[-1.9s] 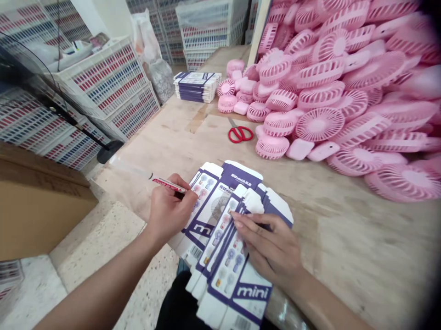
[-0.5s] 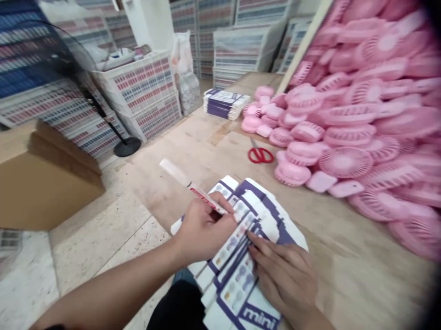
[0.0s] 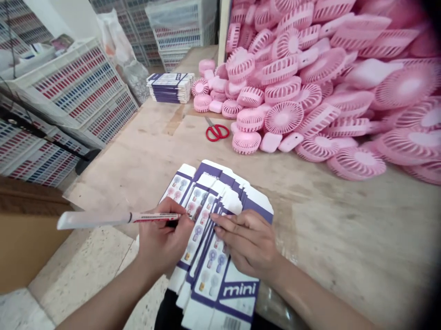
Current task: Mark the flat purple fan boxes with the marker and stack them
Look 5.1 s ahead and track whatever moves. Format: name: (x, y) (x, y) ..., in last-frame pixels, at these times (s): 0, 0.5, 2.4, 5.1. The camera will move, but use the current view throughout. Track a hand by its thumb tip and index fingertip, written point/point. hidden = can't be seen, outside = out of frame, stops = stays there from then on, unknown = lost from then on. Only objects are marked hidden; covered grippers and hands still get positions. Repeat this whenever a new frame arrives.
white marker pen with red label: (124, 218) (77, 196) (128, 184) hidden
fanned stack of flat purple fan boxes: (215, 240) (212, 240) (193, 244) hidden
left hand: (184, 216)/(185, 220) (159, 201)/(155, 203) (172, 210)/(173, 208) unknown

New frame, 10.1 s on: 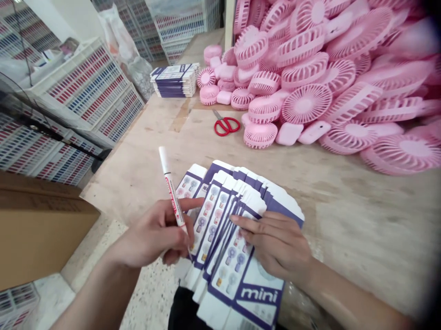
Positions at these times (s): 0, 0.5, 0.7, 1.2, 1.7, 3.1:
white marker pen with red label: (173, 195) (116, 202) (122, 182) (109, 188) (127, 178) (102, 199)
left hand: (179, 229)/(195, 200) (172, 202)/(171, 203) (168, 199)/(170, 189) (173, 203)/(173, 199) (172, 201)/(173, 190) (170, 199)/(169, 196)

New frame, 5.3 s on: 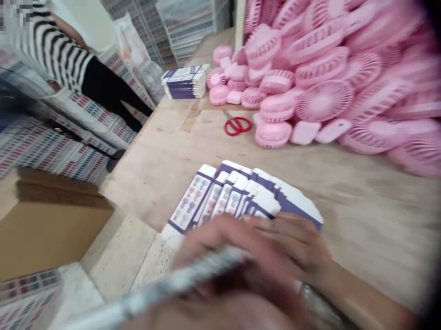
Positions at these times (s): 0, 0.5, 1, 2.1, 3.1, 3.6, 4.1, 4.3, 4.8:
white marker pen with red label: hidden hidden (169, 248) (132, 198) (156, 173) (133, 193) (126, 190) (163, 178) (132, 192)
fanned stack of flat purple fan boxes: (238, 202) (239, 234) (242, 236) (248, 238) stops
right hand: (265, 234)/(257, 247) (266, 247)/(253, 244) (258, 232)/(257, 246) (275, 231)/(263, 241) (274, 228)/(264, 240) (275, 229)/(264, 240) (272, 230)/(262, 240) stops

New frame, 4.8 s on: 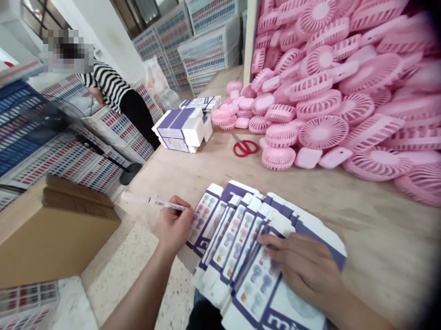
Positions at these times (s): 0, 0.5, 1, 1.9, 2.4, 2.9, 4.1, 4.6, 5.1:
white marker pen with red label: (153, 202) (164, 206) (177, 192) (153, 200) (200, 210) (157, 208) (191, 200) (173, 201) (155, 203)
fanned stack of flat purple fan boxes: (256, 258) (257, 260) (257, 254) (257, 258) (262, 254) (259, 260) (236, 207) (245, 222) (256, 241)
left hand: (194, 211)/(193, 212) (196, 212)/(195, 215) (197, 223)/(207, 203) (192, 210)/(192, 208) (208, 243)/(222, 222) (192, 213)/(192, 215) (205, 236)/(211, 216) unknown

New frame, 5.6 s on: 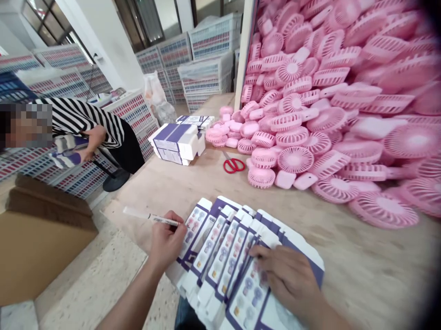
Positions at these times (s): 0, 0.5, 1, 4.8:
white marker pen with red label: (152, 217) (173, 205) (156, 211) hidden
fanned stack of flat purple fan boxes: (245, 268) (245, 257) (246, 259) hidden
left hand: (184, 226)/(183, 228) (182, 234)/(196, 218) (187, 230)/(188, 227) unknown

